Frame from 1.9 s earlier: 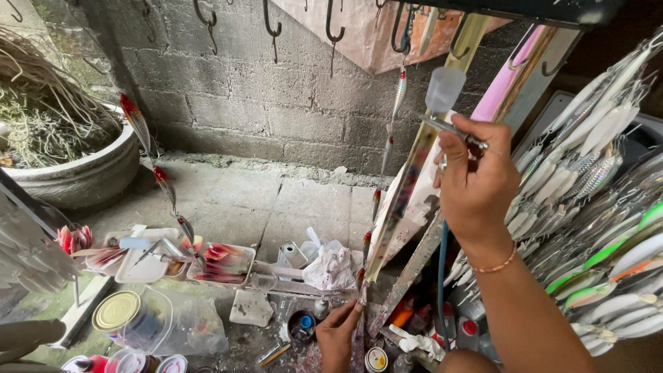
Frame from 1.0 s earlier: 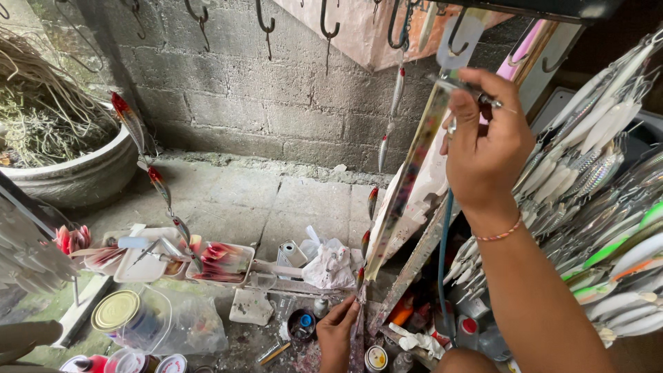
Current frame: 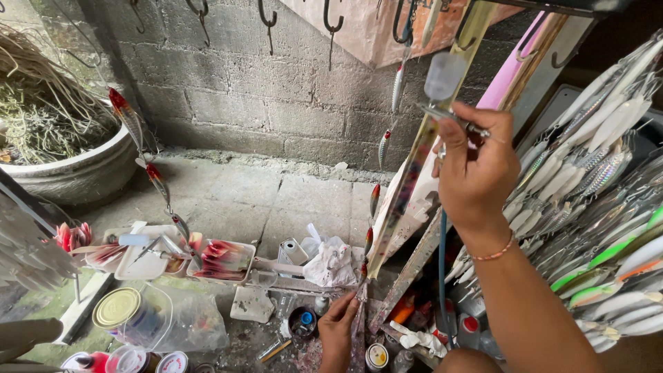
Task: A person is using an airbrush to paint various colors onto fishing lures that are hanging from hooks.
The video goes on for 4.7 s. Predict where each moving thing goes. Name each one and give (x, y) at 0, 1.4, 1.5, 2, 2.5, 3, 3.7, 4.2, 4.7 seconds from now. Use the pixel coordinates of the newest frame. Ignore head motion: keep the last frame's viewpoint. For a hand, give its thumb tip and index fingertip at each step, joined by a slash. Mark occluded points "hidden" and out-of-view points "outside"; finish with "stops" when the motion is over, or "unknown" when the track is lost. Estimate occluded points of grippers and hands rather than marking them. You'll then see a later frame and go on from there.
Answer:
silver airbrush with plastic cup: (446, 116) (448, 121) (456, 100) (443, 136) (446, 125) (464, 77) (453, 61) (459, 93) (469, 78)
right hand: (446, 133)/(462, 119) (451, 139)/(464, 126) (461, 114)/(476, 104) (446, 154)/(454, 139) (452, 146)/(462, 134) (469, 88)/(474, 74) (460, 70)/(472, 64) (467, 104)/(477, 95) (478, 89)/(481, 72)

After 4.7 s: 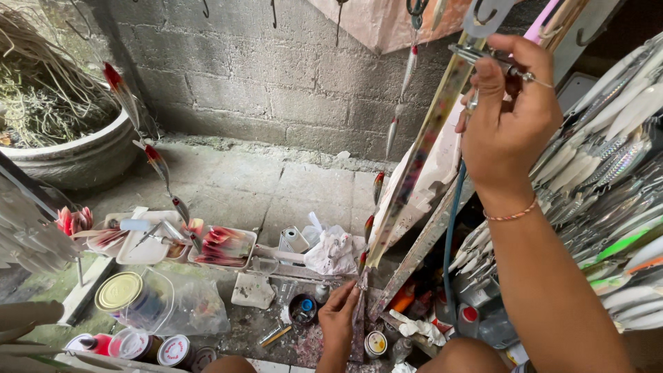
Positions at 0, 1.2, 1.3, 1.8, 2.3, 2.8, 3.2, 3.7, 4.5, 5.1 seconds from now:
silver airbrush with plastic cup: (481, 57) (465, 140) (455, 160) (456, 142) (456, 152) (443, 184) (448, 179) (461, 154) (442, 193) (443, 192)
left hand: (359, 297)/(355, 286) (377, 312)/(372, 301) (373, 311)/(370, 299) (375, 309)/(375, 299) (373, 308)/(381, 302) (378, 312)/(375, 300) (380, 312)/(374, 301) (375, 309)/(371, 298) stops
right hand: (491, 69)/(494, 51) (470, 153)/(467, 136) (457, 178)/(466, 166) (458, 156)/(462, 133) (455, 166)/(466, 157) (445, 199)/(456, 189) (450, 200)/(462, 186) (462, 168)/(472, 156) (446, 208)/(447, 193) (446, 207)/(449, 192)

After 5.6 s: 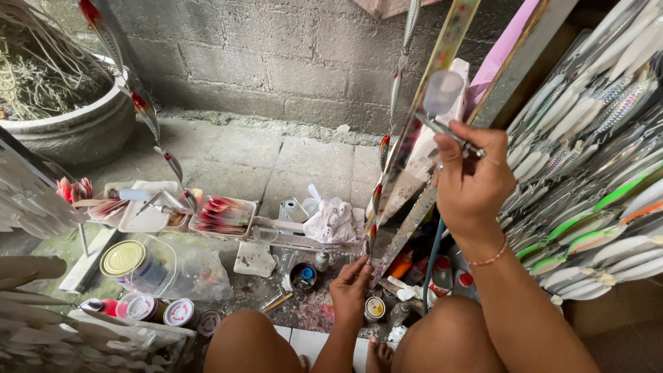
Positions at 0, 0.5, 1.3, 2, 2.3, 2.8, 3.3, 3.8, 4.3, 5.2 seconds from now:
silver airbrush with plastic cup: (444, 131) (456, 77) (440, 137) (436, 143) (454, 88) (460, 87) (451, 122) (442, 144) (442, 141) (465, 85)
right hand: (444, 147)/(457, 139) (459, 88)/(466, 77) (442, 151)/(450, 139) (438, 158)/(443, 148) (457, 102)/(464, 88) (466, 102)/(473, 93) (454, 133)/(466, 131) (444, 159)/(454, 151) (443, 156)/(449, 143) (470, 97)/(475, 83)

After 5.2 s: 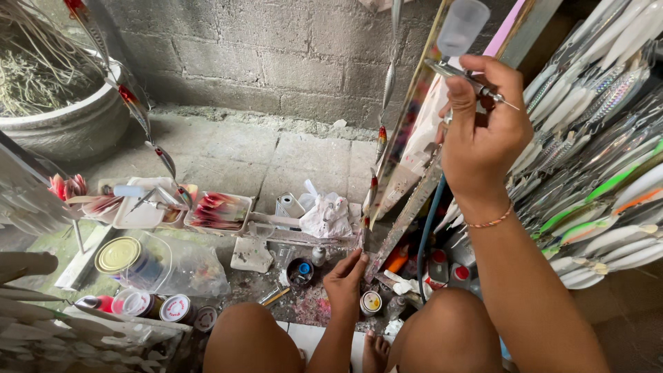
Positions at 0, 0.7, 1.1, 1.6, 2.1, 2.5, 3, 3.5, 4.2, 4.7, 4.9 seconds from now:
silver airbrush with plastic cup: (455, 74) (435, 157) (421, 191) (422, 193) (429, 178) (435, 144) (424, 156) (422, 174) (429, 161) (424, 180) (430, 146)
right hand: (459, 85)/(465, 72) (438, 174)/(439, 158) (420, 208)/(428, 198) (423, 209)/(425, 194) (428, 194)/(438, 186) (439, 157)/(440, 145) (426, 171)/(436, 165) (422, 189)/(434, 182) (430, 174)/(439, 168) (421, 197)/(433, 189) (432, 159)/(434, 149)

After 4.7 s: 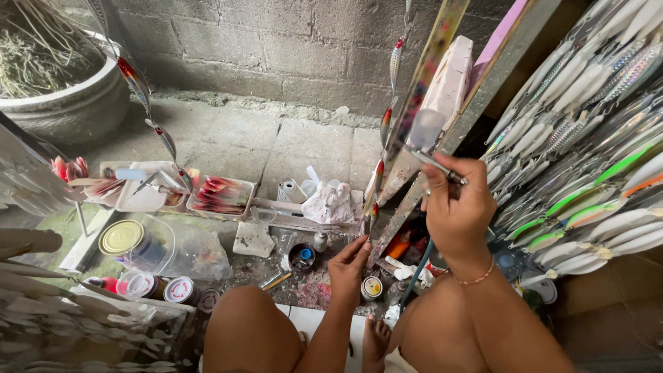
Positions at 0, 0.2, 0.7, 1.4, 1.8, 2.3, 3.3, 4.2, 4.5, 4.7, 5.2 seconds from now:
silver airbrush with plastic cup: (431, 162) (439, 126) (437, 135) (447, 125) (435, 152) (437, 154) (432, 163) (441, 126) (430, 162) (428, 159) (423, 183)
right hand: (427, 178)/(440, 170) (441, 139)/(442, 129) (438, 144)/(450, 139) (453, 133)/(458, 125) (436, 159)/(447, 155) (443, 162)/(446, 154) (432, 172)/(443, 169) (445, 134)/(456, 130) (434, 170)/(445, 166) (431, 169)/(440, 165) (419, 185)/(426, 178)

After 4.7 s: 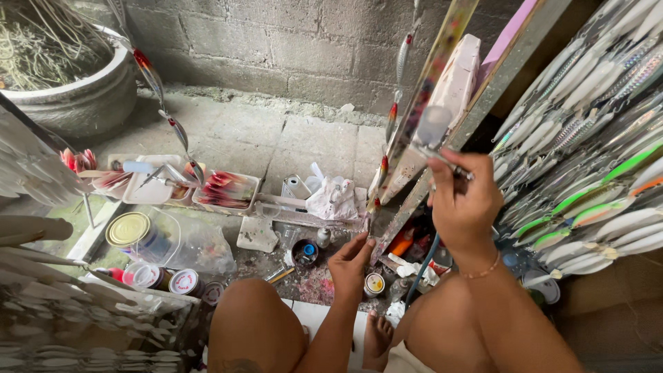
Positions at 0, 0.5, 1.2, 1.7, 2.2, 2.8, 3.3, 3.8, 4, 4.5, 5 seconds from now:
silver airbrush with plastic cup: (435, 155) (430, 179) (423, 224) (423, 221) (434, 202) (432, 197) (440, 176) (435, 196) (432, 204) (439, 186) (438, 188)
left hand: (378, 248)/(368, 238) (373, 251)/(365, 242) (372, 257)/(367, 246) (372, 257)/(368, 248) stops
right hand: (438, 165)/(447, 161) (425, 181)/(433, 174) (427, 237)/(426, 220) (427, 233)/(432, 223) (432, 214)/(440, 206) (435, 209)/(442, 201) (450, 187)/(451, 177) (440, 205)/(446, 199) (436, 214)/(442, 207) (447, 196)/(450, 188) (442, 197)/(450, 191)

